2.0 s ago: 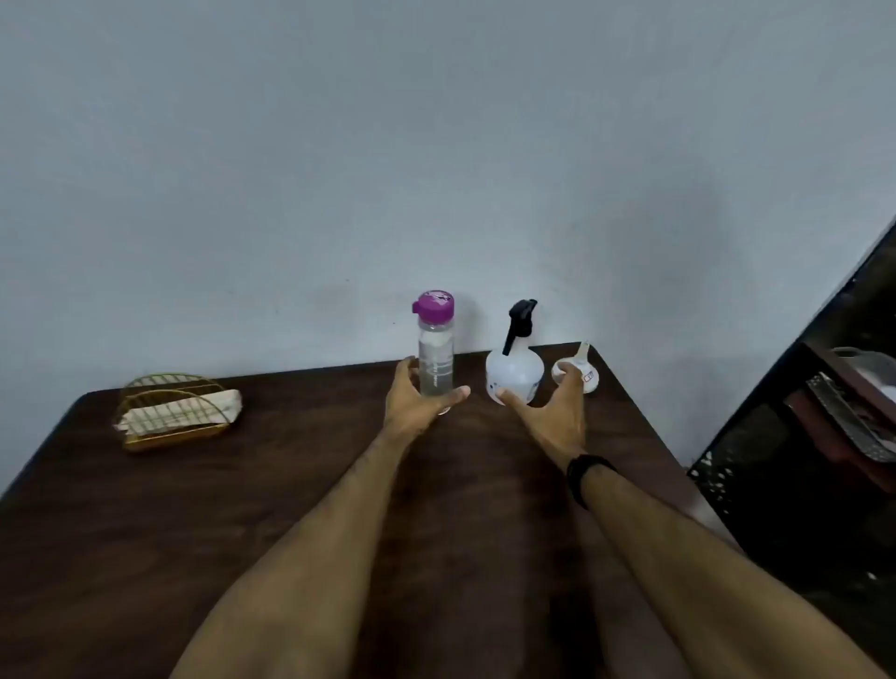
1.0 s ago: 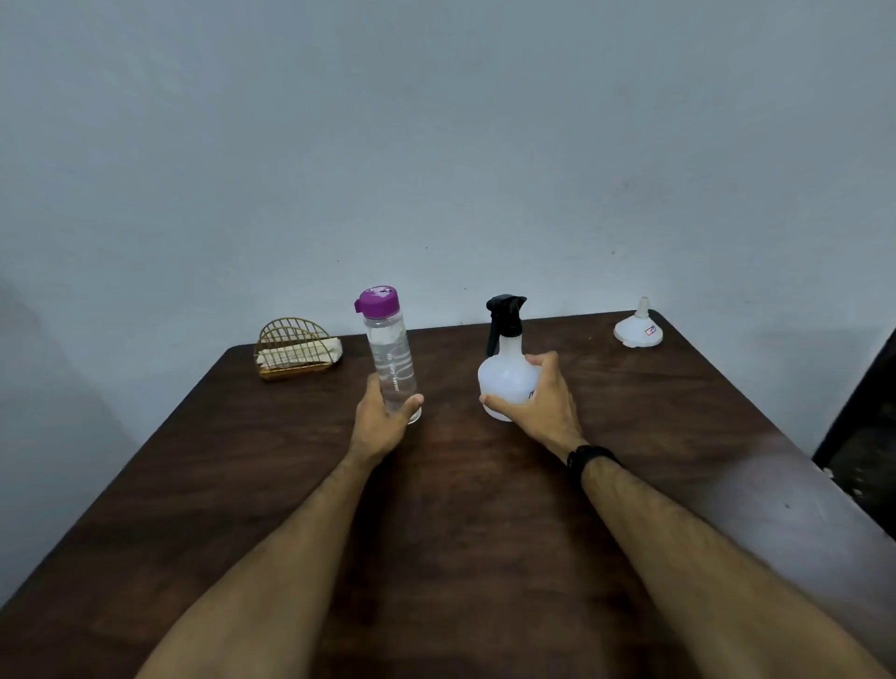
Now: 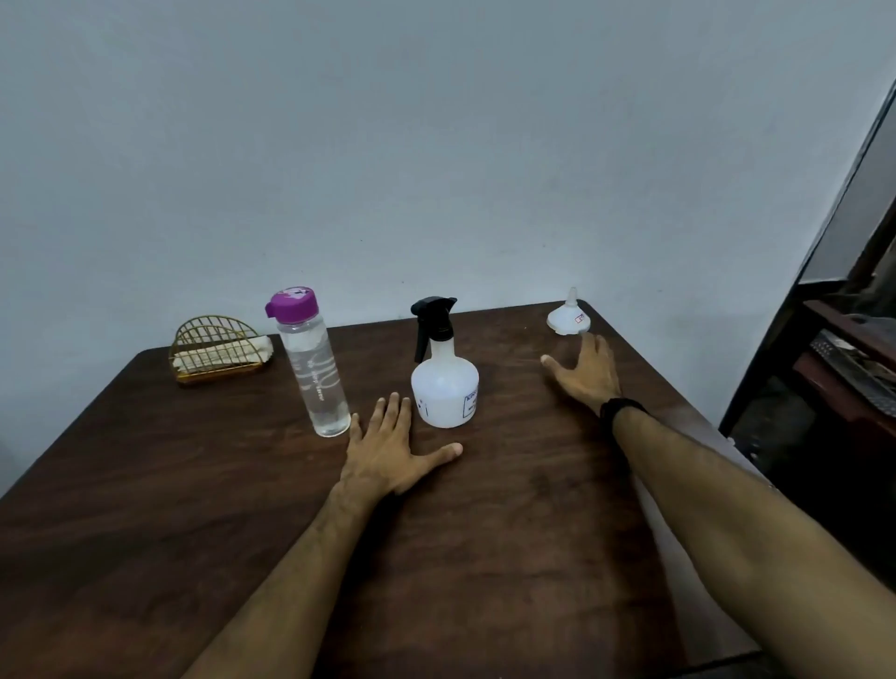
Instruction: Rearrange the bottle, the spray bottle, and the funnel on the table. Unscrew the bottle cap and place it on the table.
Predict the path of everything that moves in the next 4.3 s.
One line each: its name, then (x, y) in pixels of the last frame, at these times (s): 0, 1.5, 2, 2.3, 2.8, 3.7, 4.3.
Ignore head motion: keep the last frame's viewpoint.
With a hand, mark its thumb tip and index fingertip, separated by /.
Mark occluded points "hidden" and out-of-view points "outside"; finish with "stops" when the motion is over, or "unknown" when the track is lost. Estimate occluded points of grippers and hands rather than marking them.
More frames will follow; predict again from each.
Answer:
clear water bottle: (316, 375) (316, 375) (316, 375) (316, 375) (328, 380) stops
white plastic funnel: (568, 318) (526, 399) stops
left hand: (458, 441)/(403, 395) (447, 436)/(399, 399) (353, 416)/(339, 439) (325, 396)/(290, 398) (281, 325)/(279, 317) (341, 302)/(273, 282) (342, 310)/(288, 270)
right hand: (543, 358)/(585, 335) (505, 417)/(538, 362) (409, 444)/(421, 408) (372, 431)/(378, 393) (312, 421)/(332, 375) (301, 422)/(324, 390) (309, 425)/(338, 390)

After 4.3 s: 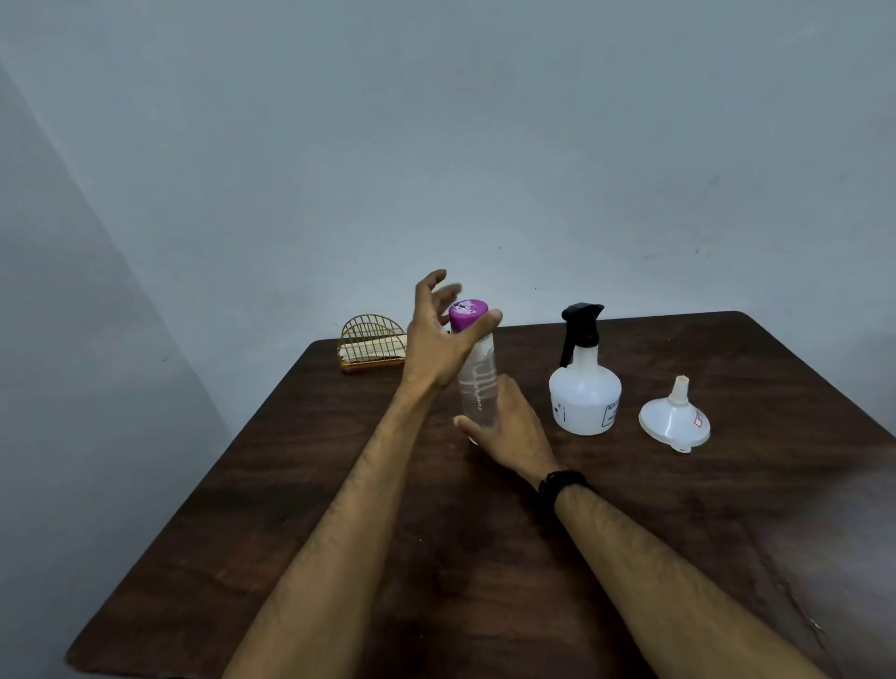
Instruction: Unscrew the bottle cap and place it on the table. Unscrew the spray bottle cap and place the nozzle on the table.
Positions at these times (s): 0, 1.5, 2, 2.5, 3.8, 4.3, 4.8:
purple bottle cap: (469, 314) (468, 311) (471, 309) (447, 273) (367, 469) stops
left hand: (499, 315)/(451, 278) (481, 336)/(455, 288) (500, 309)/(451, 297) (473, 271)/(445, 263) (477, 431)/(453, 403) (573, 358)/(545, 330) (580, 345)/(563, 327)
right hand: (455, 418)/(479, 388) (455, 418)/(482, 385) (455, 416)/(481, 383) (455, 417)/(479, 382) (476, 409)/(506, 383) (551, 391)/(606, 351) (545, 414)/(573, 365)

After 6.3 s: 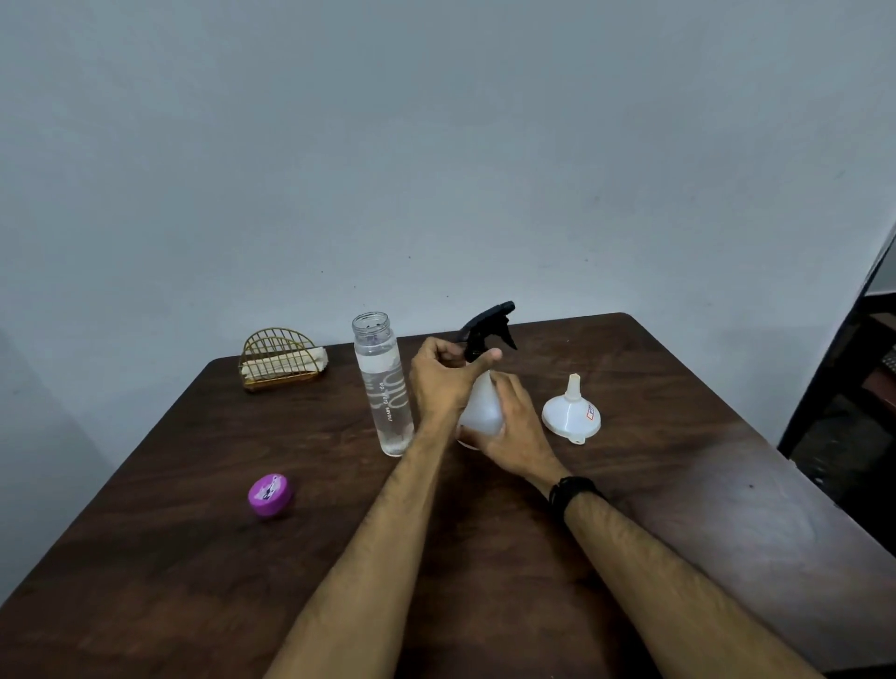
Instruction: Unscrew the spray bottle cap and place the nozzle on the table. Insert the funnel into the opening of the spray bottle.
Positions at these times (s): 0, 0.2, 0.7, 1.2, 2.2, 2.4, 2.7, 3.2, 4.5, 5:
black spray nozzle with tube: (486, 326) (485, 326) (476, 326) (450, 260) (253, 439) (257, 468) (276, 469) (265, 476) stops
white plastic funnel: (571, 413) (571, 413) (571, 413) (571, 413) (571, 413) (571, 413) (571, 413) (571, 413) (553, 392) (545, 317)
left hand: (500, 351)/(464, 350) (492, 354)/(480, 340) (484, 353)/(479, 341) (471, 288)/(453, 285) (280, 437)/(255, 447) (286, 465)/(252, 469) (303, 466)/(266, 462) (357, 432)/(312, 407) (494, 402)/(469, 384) (495, 403)/(470, 384)
right hand: (453, 432)/(483, 378) (454, 430)/(482, 376) (454, 431)/(483, 373) (453, 428)/(482, 371) (460, 431)/(488, 374) (459, 432)/(488, 376) (457, 431)/(489, 375) (454, 434)/(485, 375) (570, 393)/(587, 390) (534, 349)/(539, 340)

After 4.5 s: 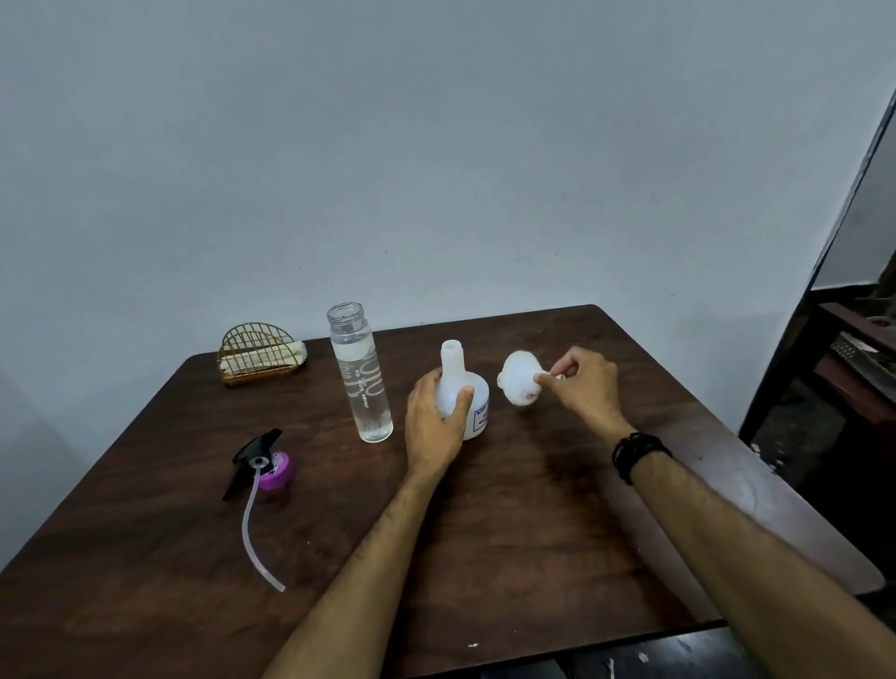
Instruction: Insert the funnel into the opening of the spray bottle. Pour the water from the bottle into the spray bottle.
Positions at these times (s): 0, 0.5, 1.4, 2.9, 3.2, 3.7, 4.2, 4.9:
clear water bottle: (361, 375) (361, 375) (361, 375) (351, 334) (356, 325) stops
white plastic funnel: (522, 378) (513, 307) (452, 315) (454, 327) stops
left hand: (466, 388)/(443, 372) (467, 389)/(443, 371) (473, 393)/(450, 377) (389, 348)/(349, 343) (386, 344)/(346, 326) (382, 351)/(350, 318) (377, 356)/(348, 320) (370, 351)/(347, 313)
right hand: (538, 378)/(553, 375) (502, 337)/(508, 329) (446, 351)/(459, 335) (447, 352)/(453, 337) stops

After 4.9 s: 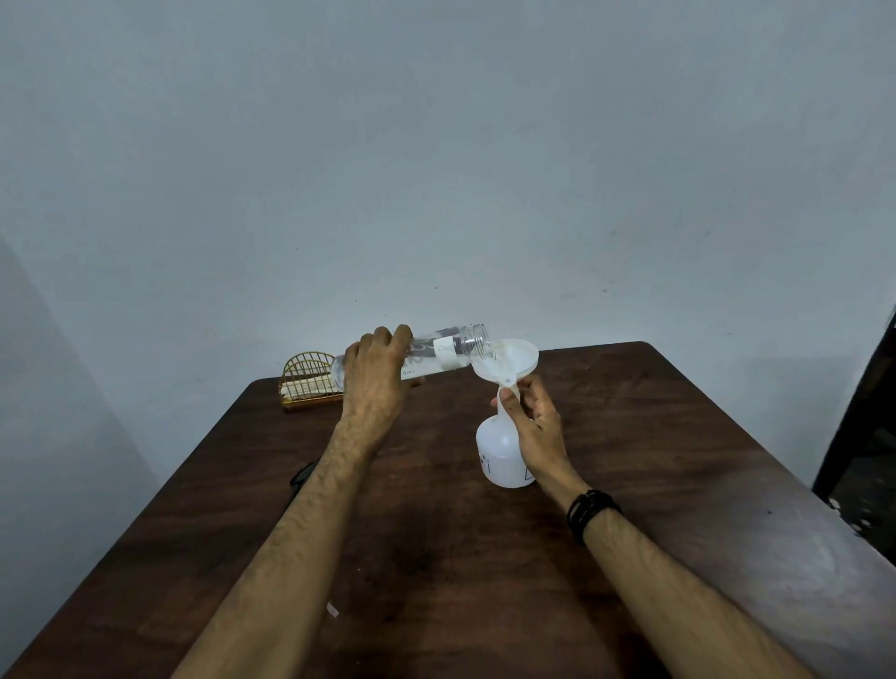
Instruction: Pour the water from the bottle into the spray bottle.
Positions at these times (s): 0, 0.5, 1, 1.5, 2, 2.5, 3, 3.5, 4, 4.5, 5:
left hand: (421, 383)/(402, 347) (403, 384)/(401, 346) (414, 378)/(402, 341) (411, 377)/(399, 340) (402, 376)/(399, 340) (398, 376)/(400, 341) (394, 373)/(401, 337) stops

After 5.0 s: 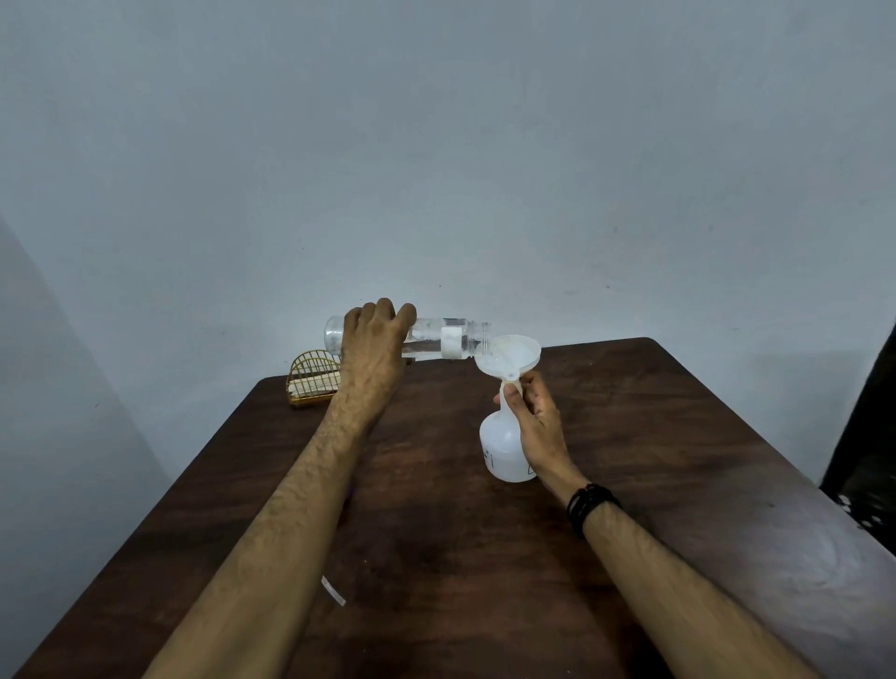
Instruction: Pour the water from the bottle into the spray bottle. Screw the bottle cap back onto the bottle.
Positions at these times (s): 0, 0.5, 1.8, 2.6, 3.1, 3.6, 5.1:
clear water bottle: (412, 337) (411, 336) (425, 302) (418, 391) (414, 412) (411, 415) (420, 413)
left hand: (396, 363)/(401, 326) (398, 363)/(400, 324) (393, 300)/(419, 284) (454, 411)/(421, 389) (458, 428)/(409, 413) (351, 450)/(319, 439) (355, 488)/(351, 444)
right hand: (505, 381)/(504, 372) (506, 381)/(503, 374) (505, 381)/(503, 374) (505, 383)/(504, 373) (503, 383)/(511, 370) (424, 442)/(440, 424) (406, 451)/(434, 415)

